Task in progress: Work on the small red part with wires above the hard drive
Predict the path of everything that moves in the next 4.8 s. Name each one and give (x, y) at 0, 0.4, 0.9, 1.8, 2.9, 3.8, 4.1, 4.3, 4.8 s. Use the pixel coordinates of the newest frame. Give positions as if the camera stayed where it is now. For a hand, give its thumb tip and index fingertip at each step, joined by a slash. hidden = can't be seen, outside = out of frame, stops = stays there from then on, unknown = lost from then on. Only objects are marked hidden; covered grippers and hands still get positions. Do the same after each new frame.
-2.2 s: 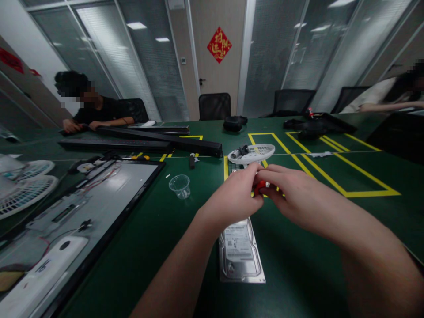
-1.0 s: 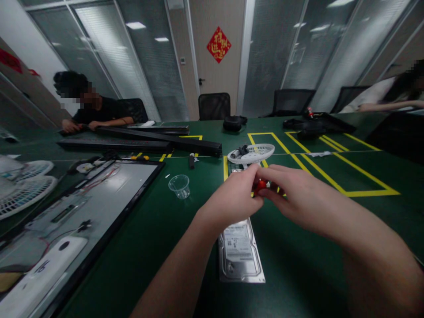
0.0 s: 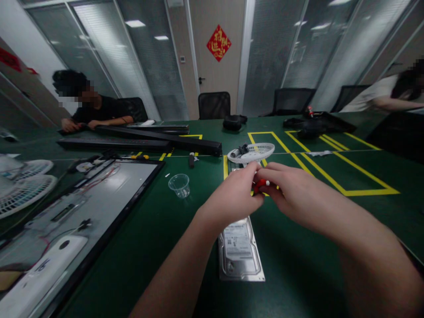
right hand: (268, 186)/(254, 188) (270, 186)/(253, 187) (267, 185)/(254, 186) (268, 183)/(251, 182) (259, 186)/(257, 183) (258, 186)/(256, 182) (265, 184)/(255, 184) stops

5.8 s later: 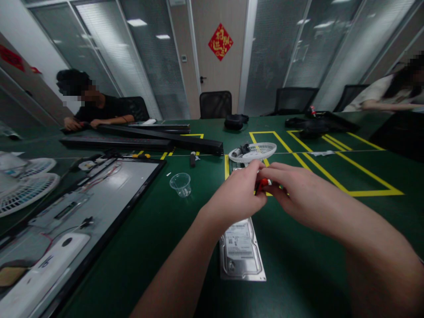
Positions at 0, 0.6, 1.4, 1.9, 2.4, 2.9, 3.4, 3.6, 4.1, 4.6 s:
right hand: (271, 186)/(257, 189) (262, 186)/(259, 187) (268, 187)/(254, 186) (262, 186)/(256, 184) (260, 185)/(259, 186) (259, 188)/(257, 184) (260, 188)/(258, 184) (272, 187)/(256, 187) stops

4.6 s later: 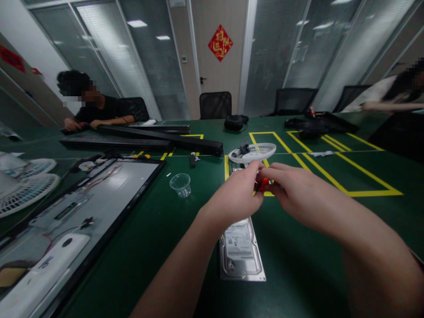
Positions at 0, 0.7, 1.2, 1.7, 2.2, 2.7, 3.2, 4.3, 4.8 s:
right hand: (271, 185)/(258, 186) (259, 187)/(258, 182) (261, 187)/(257, 183) (263, 188)/(257, 184) stops

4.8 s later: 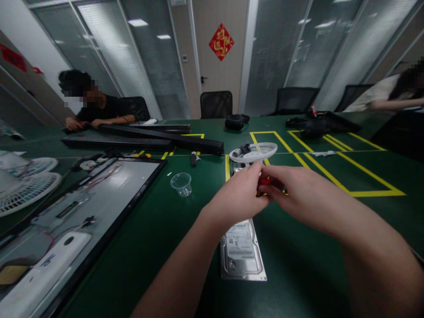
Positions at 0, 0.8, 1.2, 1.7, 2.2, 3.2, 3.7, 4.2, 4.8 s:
right hand: (265, 185)/(257, 180) (274, 186)/(256, 185) (269, 185)/(256, 180) (265, 185)/(254, 180) (268, 185)/(255, 183) (271, 185)/(254, 184) (272, 185)/(256, 184) (274, 185)/(256, 184) (270, 183)/(258, 183)

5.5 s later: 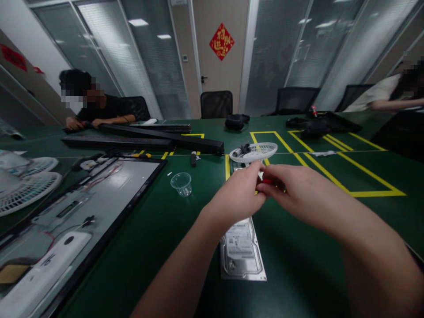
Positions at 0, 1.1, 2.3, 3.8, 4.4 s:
right hand: (262, 184)/(258, 180) (272, 184)/(256, 184) (260, 185)/(259, 181) (263, 186)/(259, 181) (272, 186)/(254, 181)

